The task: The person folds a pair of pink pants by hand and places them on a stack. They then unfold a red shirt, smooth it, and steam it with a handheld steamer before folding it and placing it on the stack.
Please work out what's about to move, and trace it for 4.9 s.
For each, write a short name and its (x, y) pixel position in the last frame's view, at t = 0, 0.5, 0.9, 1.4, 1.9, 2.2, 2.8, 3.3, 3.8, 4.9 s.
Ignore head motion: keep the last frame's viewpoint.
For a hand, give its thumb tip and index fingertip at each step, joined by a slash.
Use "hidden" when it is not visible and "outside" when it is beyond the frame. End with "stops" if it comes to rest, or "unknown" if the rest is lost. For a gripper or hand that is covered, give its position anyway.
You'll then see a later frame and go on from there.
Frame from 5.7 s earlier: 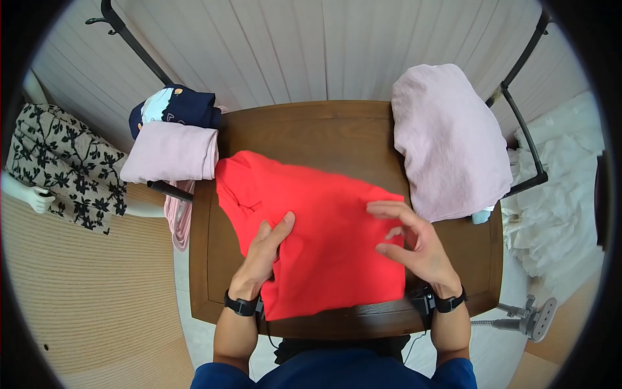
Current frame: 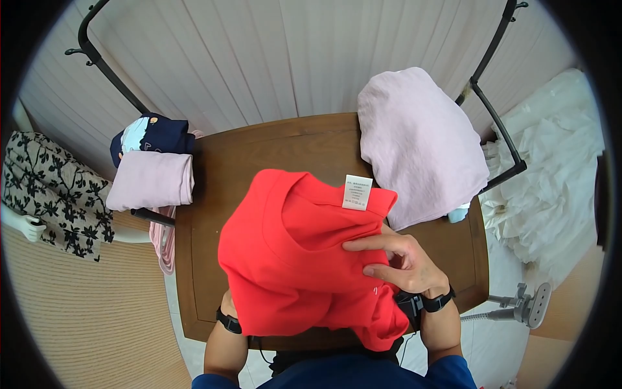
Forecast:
red t-shirt: (306, 263) (313, 257) (324, 248) (344, 234) (366, 251) (362, 251) (364, 250) (345, 242) (333, 237) (327, 265)
right hand: (368, 274)/(343, 246) (374, 257)/(362, 209) (391, 234)/(387, 175) (412, 219)/(414, 160) (412, 220)/(413, 163) (411, 221)/(412, 164) (417, 218)/(413, 164) (424, 218)/(422, 161) (440, 210)/(436, 159) (366, 325)/(322, 304)

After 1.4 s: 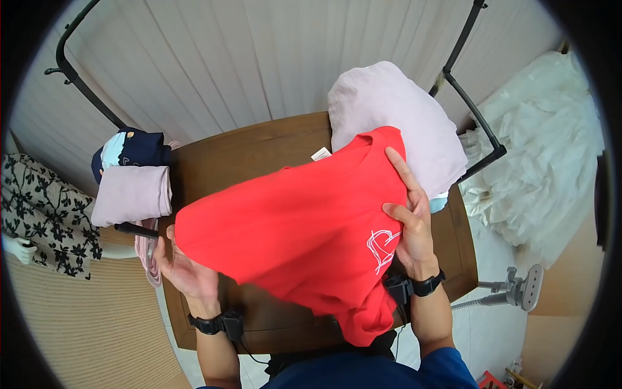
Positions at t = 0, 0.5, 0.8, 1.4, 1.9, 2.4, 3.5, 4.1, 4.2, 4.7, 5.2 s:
red t-shirt: (316, 233) (340, 248) (338, 248) (339, 248) (318, 241) (304, 237) (302, 265) (312, 280) (313, 282) (308, 281) (304, 276)
left hand: (156, 241)/(170, 236) (270, 304)/(274, 312) (284, 296)/(284, 282) (271, 284)/(270, 273) (187, 249)/(196, 224) (157, 259)/(168, 214) (277, 284)/(274, 241) (271, 289)/(271, 279) (271, 291)/(272, 282) (268, 280)/(257, 272) (256, 272)/(245, 264)
right hand: (385, 213)/(384, 153) (386, 213)/(383, 157) (385, 215)/(382, 158) (391, 211)/(384, 158) (398, 211)/(392, 154) (413, 201)/(407, 151) (347, 322)/(301, 304) (331, 280)/(309, 238) (332, 290)/(304, 247) (337, 290)/(321, 282) (337, 271)/(324, 260)

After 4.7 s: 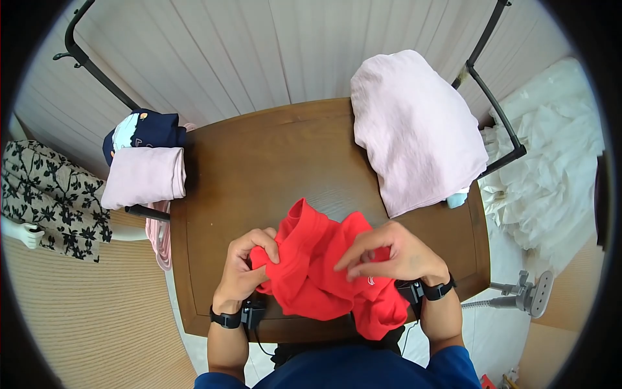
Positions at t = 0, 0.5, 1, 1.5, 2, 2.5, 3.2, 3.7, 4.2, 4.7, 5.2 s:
red t-shirt: (326, 270) (322, 265) (329, 240) (311, 283) (317, 315) (327, 330) (252, 303) (279, 324) (247, 316) (282, 299) (283, 304)
left hand: (284, 268)/(272, 260) (273, 259)/(261, 251) (234, 218)/(225, 219) (129, 229)/(124, 254) (198, 268)/(191, 257) (320, 302)/(323, 273) (112, 258)/(118, 233) (123, 288)/(144, 298) (125, 297)/(145, 305) (147, 277)/(154, 273) (142, 305)/(173, 302)
right hand: (354, 281)/(339, 273) (355, 262)/(342, 250) (418, 177)/(408, 185) (523, 188)/(511, 190) (494, 233)/(493, 226) (357, 349)/(344, 333) (424, 289)/(430, 291) (382, 329)/(383, 316) (406, 297)/(413, 297) (398, 341)/(390, 329) (393, 332)/(382, 307)

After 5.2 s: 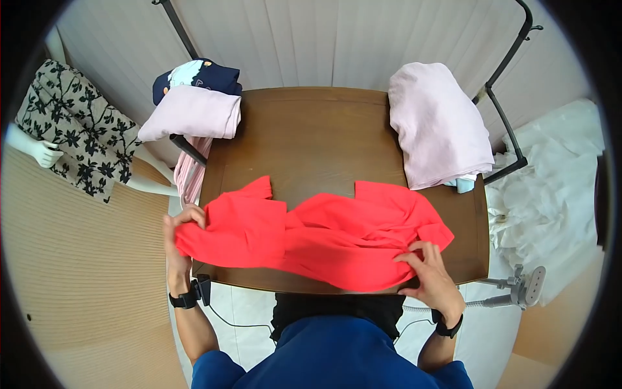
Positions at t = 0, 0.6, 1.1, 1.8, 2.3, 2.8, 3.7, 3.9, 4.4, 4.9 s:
red t-shirt: (316, 238) (326, 238) (345, 281) (352, 213) (349, 196) (357, 195) (370, 208) (373, 214) (357, 212) (352, 206)
left hand: (169, 219)/(198, 229) (220, 260)/(226, 238) (172, 234)/(185, 213) (238, 119)/(240, 107) (265, 216)/(269, 194) (234, 217)/(224, 210) (224, 241)/(224, 239) (225, 247)/(225, 241) (224, 258)/(222, 255) (252, 284)/(247, 263)
right hand: (403, 295)/(398, 264) (428, 250)/(424, 241) (509, 227)/(504, 230) (479, 142)/(481, 133) (399, 299)/(389, 273) (407, 290)/(408, 284) (464, 266)/(453, 261) (460, 291)/(454, 285) (393, 344)/(393, 344) (412, 332)/(404, 332)

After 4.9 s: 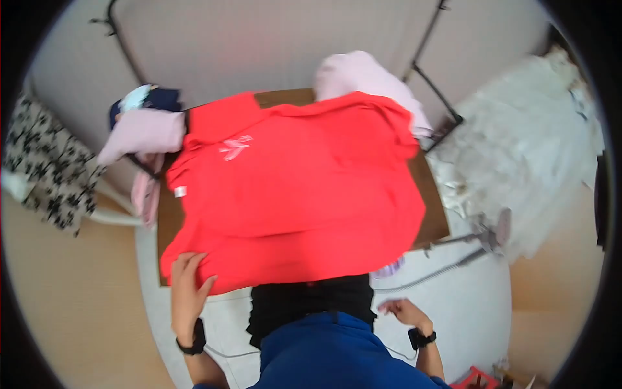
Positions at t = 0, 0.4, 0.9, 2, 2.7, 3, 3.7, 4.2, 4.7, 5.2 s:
red t-shirt: (292, 190) (305, 196) (290, 192) (283, 192) (280, 181) (283, 171) (272, 166) (261, 152) stops
white handheld steamer: (497, 233) (497, 233) (498, 233) (509, 205) (391, 179) (386, 176) (406, 178) (395, 169) (313, 196) (301, 178)
left hand: (213, 280)/(204, 259) (213, 277)/(205, 271) (204, 256)/(193, 240) (263, 224)/(256, 182) (297, 170)/(282, 130) (293, 166)/(286, 126) (371, 201)/(366, 197) (324, 167)/(336, 164) (297, 218)/(303, 179) (287, 196)/(288, 167)
right hand: (392, 308)/(384, 310) (490, 267)/(493, 263) (476, 251)/(484, 246) (502, 240)/(517, 231) (419, 217)/(426, 186) (417, 217)/(423, 186) (429, 220)/(439, 192) (420, 212)/(428, 184) (349, 207)/(328, 182) (299, 211)/(307, 178)

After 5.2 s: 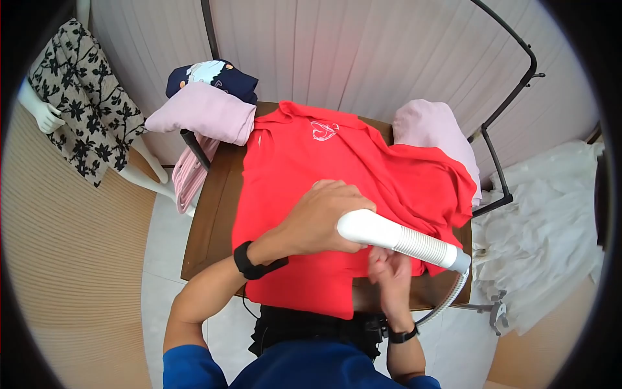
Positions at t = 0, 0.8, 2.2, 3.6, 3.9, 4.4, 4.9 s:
red t-shirt: (340, 175) (338, 194) (335, 180) stops
white handheld steamer: (379, 230) (395, 204) (358, 212) (368, 221) (380, 224) (340, 209) (304, 213)
left hand: (358, 242)/(368, 214) (307, 231)/(340, 179) (271, 194)/(277, 176) (268, 188)/(273, 175) stops
right hand: (366, 260)/(380, 228) (419, 193)/(406, 190) (372, 206)/(363, 198) (370, 224)/(366, 208) (383, 226)/(379, 211) (348, 210)/(343, 195) (300, 217)/(297, 201)

